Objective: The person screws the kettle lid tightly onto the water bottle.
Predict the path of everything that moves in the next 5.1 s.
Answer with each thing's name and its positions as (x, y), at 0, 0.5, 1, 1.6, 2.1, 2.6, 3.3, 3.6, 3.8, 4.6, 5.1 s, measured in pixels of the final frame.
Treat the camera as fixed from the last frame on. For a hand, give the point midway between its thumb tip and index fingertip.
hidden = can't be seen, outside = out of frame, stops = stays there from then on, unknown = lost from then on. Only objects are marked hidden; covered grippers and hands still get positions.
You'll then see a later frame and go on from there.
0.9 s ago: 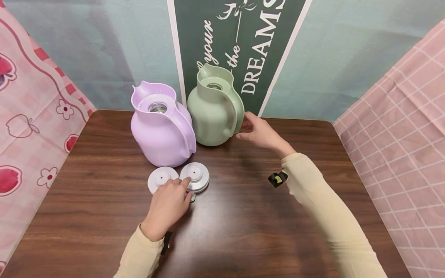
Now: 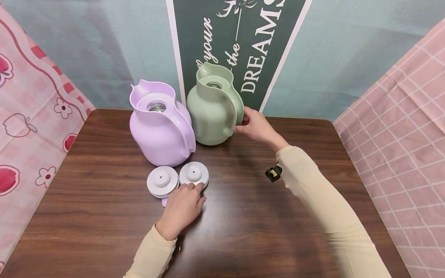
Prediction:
green thermos kettle: (213, 108) (214, 109) (218, 112) (227, 119) (235, 125) (240, 128) (248, 134) (251, 135) (254, 137) (264, 143) (268, 147)
left hand: (205, 195) (207, 194) (205, 195) (212, 192) (216, 182) (221, 157) (227, 152) (230, 153) (233, 154) (241, 158) (244, 161)
right hand: (238, 121) (237, 125) (241, 129) (250, 140) (259, 151) (263, 156) (270, 164) (273, 167) (275, 169) (283, 179) (286, 187)

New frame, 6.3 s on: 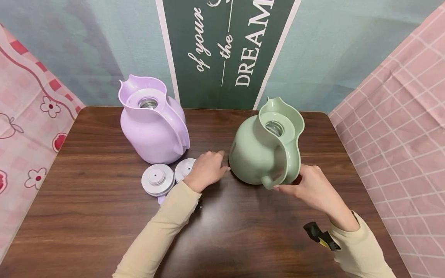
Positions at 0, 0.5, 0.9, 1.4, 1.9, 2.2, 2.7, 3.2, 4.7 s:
green and white kettle lid: (187, 171) (187, 171) (192, 173) (193, 174) (192, 174) (192, 174) (193, 173) (199, 169) (220, 140)
left hand: (229, 165) (212, 170) (206, 175) (202, 176) (202, 176) (201, 175) (202, 174) (207, 171) (224, 137)

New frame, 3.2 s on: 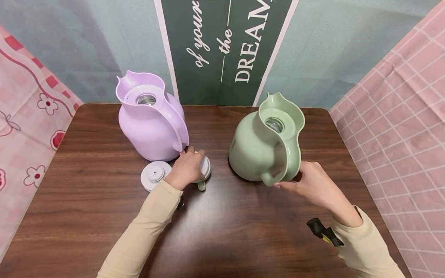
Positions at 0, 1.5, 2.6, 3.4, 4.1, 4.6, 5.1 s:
green and white kettle lid: (198, 168) (218, 137) (259, 104) (294, 99) (295, 106) (293, 108) (293, 111)
left hand: (206, 168) (223, 134) (265, 101) (304, 95) (307, 100) (302, 105) (294, 102)

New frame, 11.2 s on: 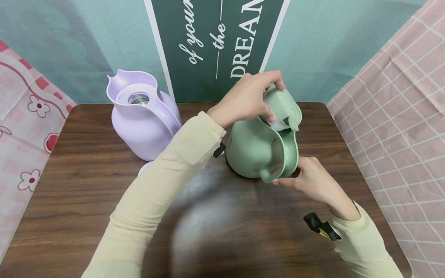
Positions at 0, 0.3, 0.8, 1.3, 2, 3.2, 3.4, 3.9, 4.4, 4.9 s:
left hand: (284, 106) (283, 106) (286, 103) (290, 105) (289, 103) (287, 106) (286, 107) (283, 107) (283, 107) (277, 112)

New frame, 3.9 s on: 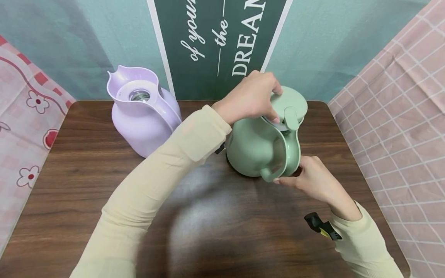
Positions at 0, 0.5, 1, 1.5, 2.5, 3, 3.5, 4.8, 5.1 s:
left hand: (286, 105) (286, 106) (280, 110) (279, 112) (276, 114) (273, 112) (271, 113) (274, 124) (262, 115)

